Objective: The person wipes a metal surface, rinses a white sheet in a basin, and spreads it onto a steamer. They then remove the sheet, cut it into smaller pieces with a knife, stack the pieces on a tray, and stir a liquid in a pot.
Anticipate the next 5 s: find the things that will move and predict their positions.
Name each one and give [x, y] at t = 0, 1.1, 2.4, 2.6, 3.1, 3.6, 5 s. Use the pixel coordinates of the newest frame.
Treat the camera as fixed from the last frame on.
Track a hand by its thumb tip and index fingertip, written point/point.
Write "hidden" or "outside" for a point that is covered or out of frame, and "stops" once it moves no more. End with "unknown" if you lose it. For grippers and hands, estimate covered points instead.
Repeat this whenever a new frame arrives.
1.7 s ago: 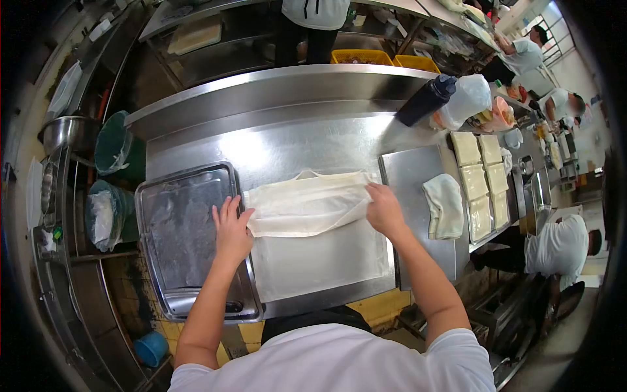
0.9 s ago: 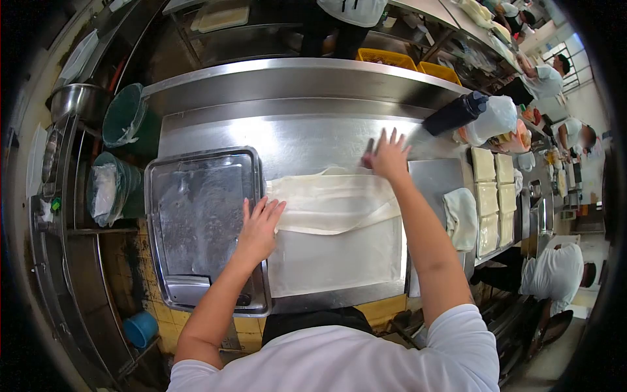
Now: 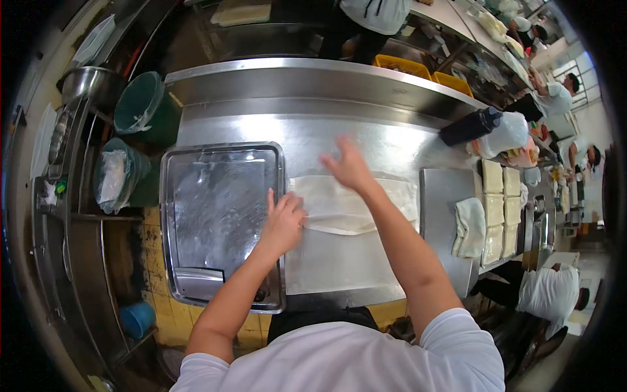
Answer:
cream-white steaming cloth: [351, 205] [386, 299] hidden hidden hidden hidden hidden
left hand: [301, 219]/[304, 215] [370, 341]/[377, 327] outside outside outside outside unknown
right hand: [319, 162]/[336, 136] [384, 340]/[391, 328] outside outside outside outside unknown

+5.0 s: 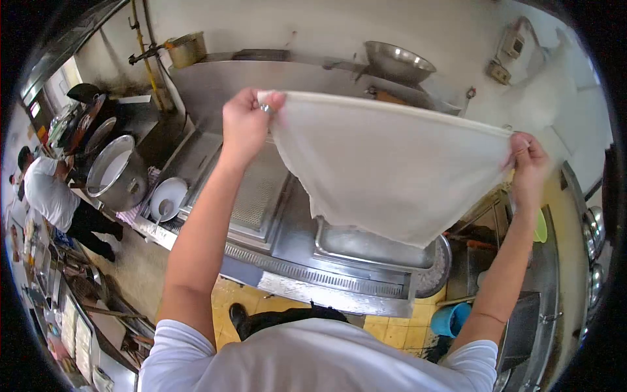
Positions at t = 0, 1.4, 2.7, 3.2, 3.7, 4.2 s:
wet white steaming cloth: [387, 165] [182, 183] [245, 192] [238, 191] [232, 189] [235, 184]
left hand: [276, 94]/[275, 103] [134, 143]/[135, 141] [215, 139]/[215, 137] [211, 135]/[212, 130] [211, 144]/[216, 138] [202, 152]/[208, 145]
right hand: [517, 135]/[511, 137] [236, 164]/[238, 167] [295, 155]/[302, 155] [268, 161]/[281, 157] [212, 143]/[212, 142] [187, 195]/[190, 196]

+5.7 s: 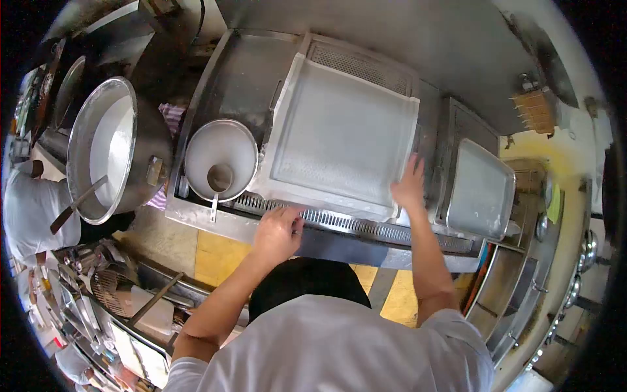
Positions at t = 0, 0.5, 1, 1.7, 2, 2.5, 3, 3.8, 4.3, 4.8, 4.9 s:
wet white steaming cloth: [341, 137] [288, 194] stops
long wooden-handled ladle: [80, 201] [80, 201] [80, 201] [80, 201] [80, 201] [80, 201] [71, 183] [111, 179] [137, 130] [140, 158] [132, 162]
left hand: [298, 223]/[302, 211] [255, 245]/[256, 234] [273, 253]/[274, 243] [354, 260]/[358, 246] [328, 248]/[329, 235] [168, 255]/[160, 242] [122, 261]/[119, 251] [100, 225]/[100, 221] stops
right hand: [397, 182]/[417, 157] [304, 164]/[305, 166] [379, 194]/[381, 193] [461, 211]/[461, 211] [358, 240]/[356, 240] [107, 266]/[84, 243] [49, 220]/[49, 214] [72, 222]/[77, 215] [126, 167]/[123, 154] [114, 192]/[119, 180] [113, 203]/[116, 188]

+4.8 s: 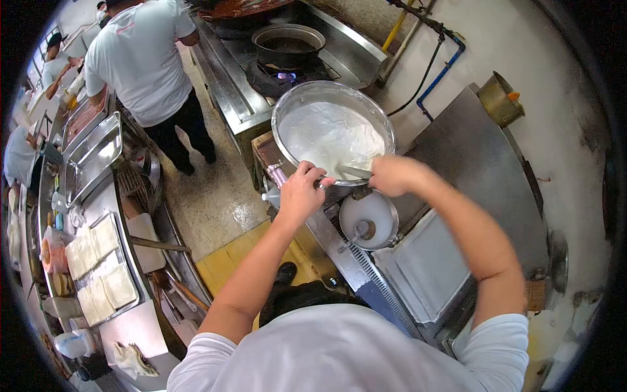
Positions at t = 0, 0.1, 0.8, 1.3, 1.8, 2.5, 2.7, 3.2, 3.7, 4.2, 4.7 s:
long wooden-handled ladle: [361, 173] [350, 168] [356, 173] [384, 168] [362, 174] [385, 182] [395, 193] [407, 174] [363, 101] [325, 79] [269, 90]
small metal ladle: [362, 232] [362, 232] [362, 232] [362, 232] [362, 232] [362, 232] [362, 232] [365, 232] [362, 234] [407, 199] [360, 124]
left hand: [332, 180]/[323, 175] [332, 180]/[323, 174] [333, 180]/[324, 175] [334, 181]/[325, 176] [334, 181]/[326, 177] [339, 184]/[328, 175] [401, 219]/[419, 202] [424, 186]/[430, 186] [374, 88]/[379, 81] [328, 66]/[326, 58] [272, 83]/[268, 74]
right hand: [374, 183]/[385, 183] [363, 186]/[370, 180] [378, 187]/[377, 186] [408, 178]/[412, 181] [375, 182]/[381, 194] [405, 228]/[404, 234] [418, 247]/[415, 228] [371, 241]/[376, 235] [351, 236]/[357, 243] [399, 208]/[399, 204] [372, 131]/[368, 130]

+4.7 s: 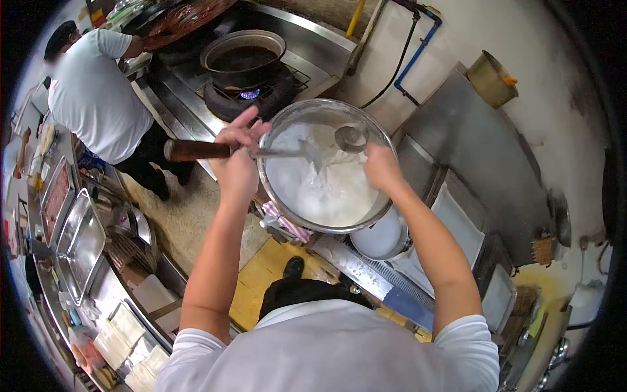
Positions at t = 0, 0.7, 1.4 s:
long wooden-handled ladle: [250, 152] [265, 207] [287, 213]
small metal ladle: [352, 140] [322, 149] [369, 165]
left hand: [251, 144]/[245, 139] [279, 193]/[282, 193] [303, 243]/[294, 231]
right hand: [373, 156]/[368, 153] [329, 167]/[333, 166] [397, 193]/[390, 192]

